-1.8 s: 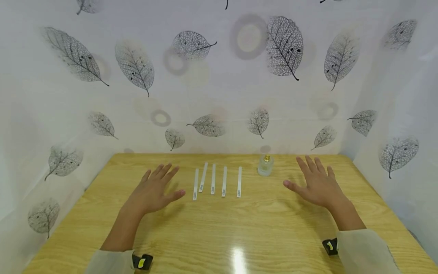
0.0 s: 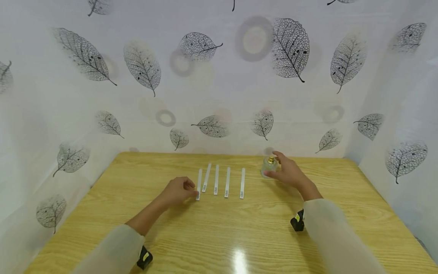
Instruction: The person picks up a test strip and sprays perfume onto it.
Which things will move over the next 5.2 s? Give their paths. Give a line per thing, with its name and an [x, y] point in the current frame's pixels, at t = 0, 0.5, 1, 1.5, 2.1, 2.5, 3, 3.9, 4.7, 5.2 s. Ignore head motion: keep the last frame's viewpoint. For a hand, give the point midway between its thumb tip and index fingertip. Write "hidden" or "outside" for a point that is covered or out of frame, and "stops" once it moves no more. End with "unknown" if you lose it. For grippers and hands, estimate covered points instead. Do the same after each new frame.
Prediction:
glass perfume bottle with gold nozzle: [269, 167] [269, 167] [269, 167] [268, 163] [270, 156] [270, 154] [267, 153] [265, 154] [260, 152] [259, 153]
white paper test strip: [199, 184] [199, 183] [196, 182] [196, 182] [197, 182] [197, 182] [196, 183] [191, 176] [198, 165] [208, 164]
left hand: [196, 191] [197, 195] [192, 194] [191, 194] [191, 193] [192, 194] [191, 193] [190, 182] [197, 171] [207, 171]
right hand: [269, 162] [264, 159] [264, 158] [262, 155] [264, 149] [264, 149] [263, 151] [259, 150] [255, 149] [253, 149]

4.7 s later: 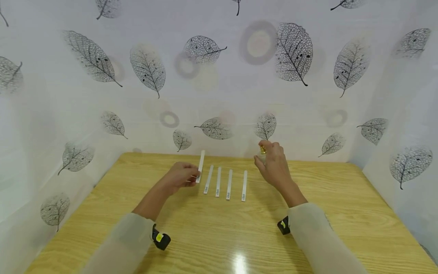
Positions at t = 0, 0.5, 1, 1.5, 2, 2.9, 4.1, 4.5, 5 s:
white paper test strip: [201, 166] [210, 166] [225, 167] [238, 170] [249, 170] [253, 172] stops
left hand: [200, 173] [209, 172] [224, 174] [237, 177] [248, 177] [252, 179] stops
right hand: [257, 151] [256, 151] [255, 155] [259, 158] [260, 159] [264, 157] stops

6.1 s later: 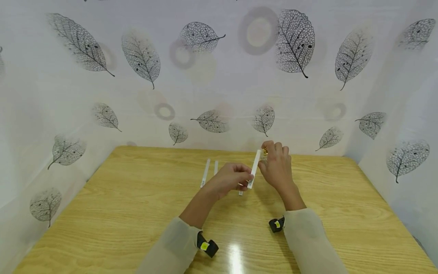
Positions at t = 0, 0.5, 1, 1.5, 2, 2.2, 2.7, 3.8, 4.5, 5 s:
white paper test strip: [255, 168] [254, 168] [254, 168] [254, 168] [254, 168] [252, 166] [235, 155] [203, 157] [197, 168] [195, 169]
left hand: [253, 176] [253, 176] [253, 176] [253, 176] [253, 175] [251, 174] [234, 163] [202, 162] [196, 173] [193, 176]

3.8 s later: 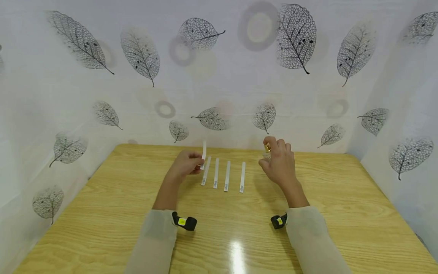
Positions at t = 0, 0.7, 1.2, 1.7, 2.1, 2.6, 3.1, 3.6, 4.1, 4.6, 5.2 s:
white paper test strip: [203, 155] [197, 166] [196, 167] [195, 167] [195, 167] [197, 160] stops
left hand: [203, 160] [196, 171] [193, 174] [191, 175] [193, 173] [202, 177] [204, 183] [201, 183] stops

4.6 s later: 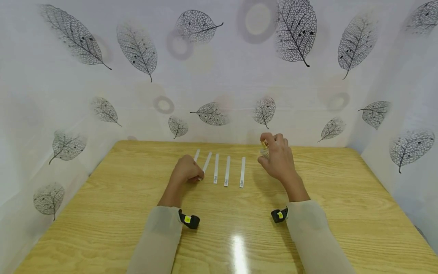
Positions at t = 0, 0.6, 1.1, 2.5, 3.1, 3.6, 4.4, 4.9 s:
glass perfume bottle with gold nozzle: [265, 149] [265, 149] [267, 147] [257, 144] hidden hidden hidden hidden
white paper test strip: [206, 165] [206, 164] [208, 158] [219, 151] [228, 163] [229, 162] stops
left hand: [201, 177] [199, 179] [198, 169] [213, 162] [219, 175] [222, 175] [225, 172] [225, 172]
right hand: [261, 148] [261, 148] [263, 146] [253, 141] [246, 150] stops

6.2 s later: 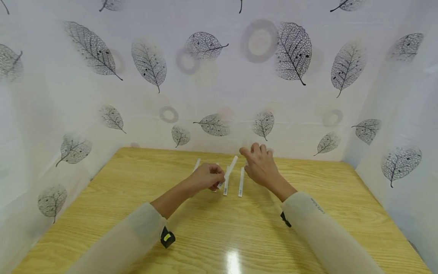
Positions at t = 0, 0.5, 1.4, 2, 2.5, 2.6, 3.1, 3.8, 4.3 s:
white paper test strip: [229, 170] [225, 168] [206, 169] [204, 170] [205, 170] [206, 170] [204, 169] stops
left hand: [224, 179] [220, 177] [203, 175] [200, 177] [202, 176] [202, 177] [201, 177] [201, 176] [207, 183]

